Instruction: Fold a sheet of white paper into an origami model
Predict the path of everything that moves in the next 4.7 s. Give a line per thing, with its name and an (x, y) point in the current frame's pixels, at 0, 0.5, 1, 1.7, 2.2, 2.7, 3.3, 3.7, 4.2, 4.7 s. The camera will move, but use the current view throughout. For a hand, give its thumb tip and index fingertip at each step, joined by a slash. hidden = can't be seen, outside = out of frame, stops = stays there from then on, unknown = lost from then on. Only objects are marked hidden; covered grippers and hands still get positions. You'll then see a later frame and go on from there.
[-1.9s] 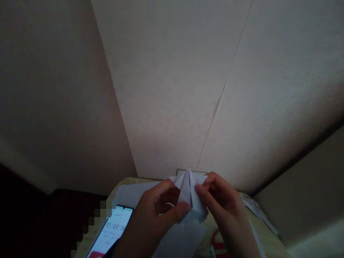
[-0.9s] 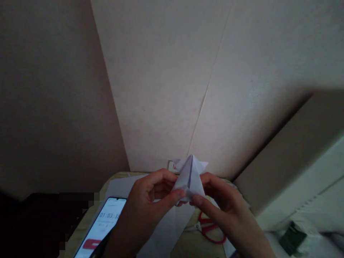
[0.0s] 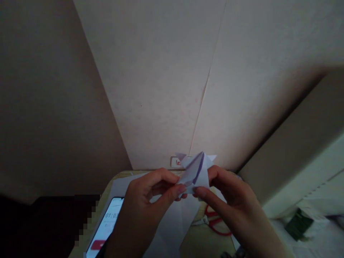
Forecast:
white folded paper origami model: (196, 174) (210, 206) (189, 197) (190, 188) (191, 204) (198, 197) (191, 185) (185, 175) (182, 172) (179, 175)
left hand: (187, 182)/(185, 193) (185, 174)/(181, 157) (186, 184)/(178, 163) (186, 178)/(178, 163) (199, 194)/(185, 167) (178, 174)/(174, 153) (196, 187)/(167, 148) (192, 179)/(167, 147) (191, 180)/(174, 156) (187, 184)/(171, 158)
right hand: (192, 183)/(197, 192) (213, 184)/(202, 184) (222, 178)/(206, 176) (196, 193)/(199, 193) (201, 189)/(198, 195) (214, 187)/(208, 197) (216, 187)/(201, 193) (194, 200)/(191, 195) (191, 193)/(187, 193) (193, 194)/(187, 198)

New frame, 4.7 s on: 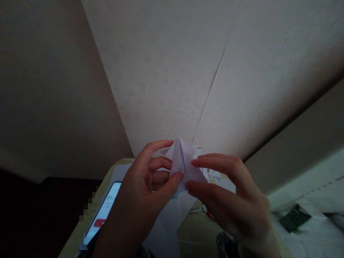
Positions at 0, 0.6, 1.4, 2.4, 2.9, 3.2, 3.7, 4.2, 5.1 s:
white folded paper origami model: (182, 163) (185, 161) (188, 159) (196, 155) (197, 152) (197, 152) (199, 153) (201, 155) (199, 156)
left hand: (190, 173)/(174, 146) (194, 177)/(178, 147) (191, 181)/(181, 141) (188, 176)/(191, 149) (187, 171)/(181, 145) (182, 170)/(186, 167) (184, 172)/(187, 173) (186, 173)/(172, 169) (192, 175)/(181, 159)
right hand: (196, 183)/(189, 187) (197, 181)/(190, 186) (200, 173)/(196, 177) (194, 175)/(201, 176) (198, 171)/(204, 178) (199, 173)/(205, 179) (201, 175)/(206, 182) (203, 174)/(221, 164) (198, 175)/(209, 161)

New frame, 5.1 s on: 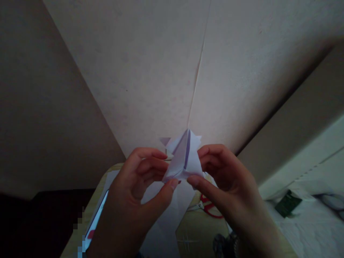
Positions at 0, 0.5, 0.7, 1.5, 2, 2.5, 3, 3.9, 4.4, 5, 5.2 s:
left hand: (179, 175)/(166, 161) (180, 172)/(166, 158) (180, 173)/(165, 163) (178, 172)/(162, 171) (181, 175)/(167, 155) (179, 171)/(169, 159) (183, 175)/(168, 153) (179, 177)/(168, 160) (176, 178)/(168, 167) (176, 177)/(166, 165) (180, 181)/(167, 158)
right hand: (185, 175)/(194, 159) (180, 178)/(186, 182) (179, 179)/(189, 187) (182, 179)/(184, 187) (189, 174)/(187, 188) (189, 176)/(183, 192) (191, 176)/(184, 191) (199, 179)/(198, 192) (202, 168)/(202, 193) (190, 181)/(191, 184) (193, 177)/(196, 186)

